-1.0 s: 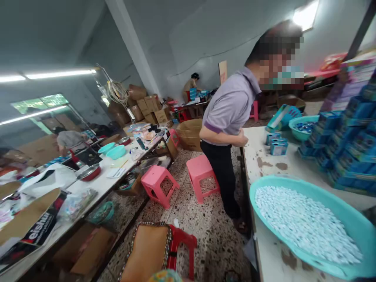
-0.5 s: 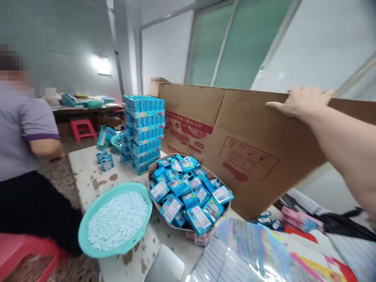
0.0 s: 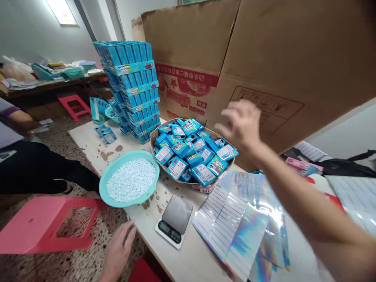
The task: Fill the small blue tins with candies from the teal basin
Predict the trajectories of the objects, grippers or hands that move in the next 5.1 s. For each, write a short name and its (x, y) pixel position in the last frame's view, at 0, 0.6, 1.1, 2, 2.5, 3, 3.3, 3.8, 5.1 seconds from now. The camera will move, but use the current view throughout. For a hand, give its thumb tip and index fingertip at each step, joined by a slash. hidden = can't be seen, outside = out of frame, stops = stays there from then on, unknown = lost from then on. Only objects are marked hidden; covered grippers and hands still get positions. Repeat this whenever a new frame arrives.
small blue candy tin: hidden (181, 158) (168, 165) (142, 180) (128, 173) (123, 174) (130, 167) (130, 172) (131, 174)
left hand: (132, 232)/(135, 222) (146, 189)/(153, 180) (141, 175)/(143, 173) (135, 165)/(134, 168) (133, 167)/(139, 170) (133, 166)/(138, 170) (130, 164)/(129, 166) (129, 148)/(129, 153) (130, 155)/(130, 158)
right hand: (218, 128)/(225, 119) (173, 162)/(180, 155) unknown

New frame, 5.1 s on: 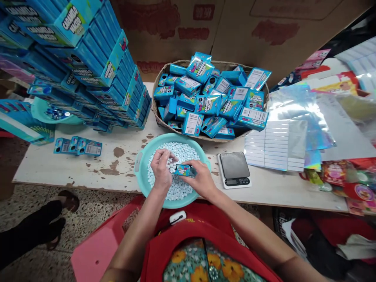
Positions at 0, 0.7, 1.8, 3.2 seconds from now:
small blue candy tin: (184, 170) (192, 176) (187, 171) (187, 172)
right hand: (181, 174)/(182, 165) (187, 182)/(190, 169) (184, 177)/(187, 167) (186, 177)/(188, 167)

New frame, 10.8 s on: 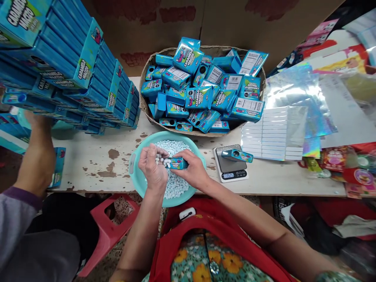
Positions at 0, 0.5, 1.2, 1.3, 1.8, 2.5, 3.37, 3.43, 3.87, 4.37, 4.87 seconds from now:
small blue candy tin: (237, 155) (237, 155) (237, 155) (237, 155) (237, 155) (237, 155) (237, 155) (238, 154) (133, 143) (113, 151) (113, 151)
small blue candy tin: (176, 163) (177, 166) (189, 169) (206, 176) (293, 184) (296, 184) (282, 181) (281, 179) (241, 157) (238, 154) (238, 154)
left hand: (154, 145)/(158, 153) (156, 145)/(158, 153) (166, 155)/(166, 157) (183, 158)/(180, 157) (253, 155)/(247, 150) (247, 158)/(241, 152) (245, 157)/(239, 156) (242, 159)/(236, 155) (140, 153)/(136, 154) unknown
right hand: (172, 169)/(172, 159) (174, 171)/(175, 161) (191, 180)/(193, 166) (211, 187)/(213, 171) (302, 189)/(302, 180) (305, 189)/(307, 181) (290, 185)/(291, 177) (288, 183)/(289, 175) (246, 161)/(248, 153) (275, 167)/(273, 159) (350, 142)/(344, 133)

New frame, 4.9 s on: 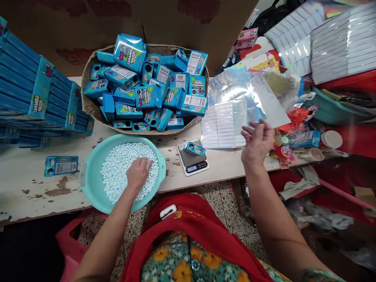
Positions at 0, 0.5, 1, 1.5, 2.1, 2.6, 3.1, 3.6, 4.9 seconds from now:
small blue candy tin: (194, 149) (186, 151) (139, 171) (136, 170) (189, 148) (195, 148) (195, 148) (195, 148) (145, 173)
small blue candy tin: (128, 112) (128, 112) (128, 112) (128, 112) (128, 112) (143, 99) (137, 108) (231, 146) (221, 161)
left hand: (150, 161)/(147, 160) (114, 154)/(121, 161) (93, 159)/(108, 164) (84, 157)/(102, 162) (135, 120)/(124, 114) (149, 105)/(138, 98) (149, 114)/(136, 102) (184, 141)/(185, 129) (122, 159)/(129, 160)
right hand: (257, 128)/(256, 121) (178, 157)/(182, 147) (135, 177)/(134, 167) (134, 177)/(133, 166) (183, 154)/(185, 145) (196, 147)/(205, 134) (210, 142)/(210, 136) (240, 144)/(237, 138) (140, 180)/(144, 166)

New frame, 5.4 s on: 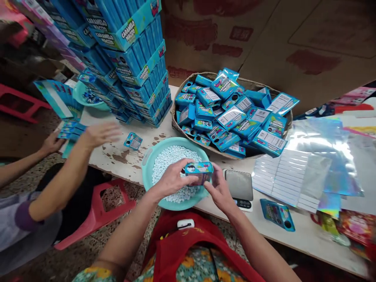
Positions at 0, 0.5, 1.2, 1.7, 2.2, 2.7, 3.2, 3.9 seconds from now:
small blue candy tin: (198, 172) (173, 156) (145, 139) (145, 139) hidden hidden hidden hidden
small blue candy tin: (277, 214) (277, 214) (270, 211) (274, 220) (215, 184) (191, 182) (185, 178) (186, 176)
right hand: (207, 182)/(211, 166) (282, 218)/(312, 226) (265, 219)/(284, 201) (278, 228)/(283, 219) (214, 191)/(217, 179) (187, 187)/(191, 177) (181, 185)/(185, 175) (182, 181)/(187, 172)

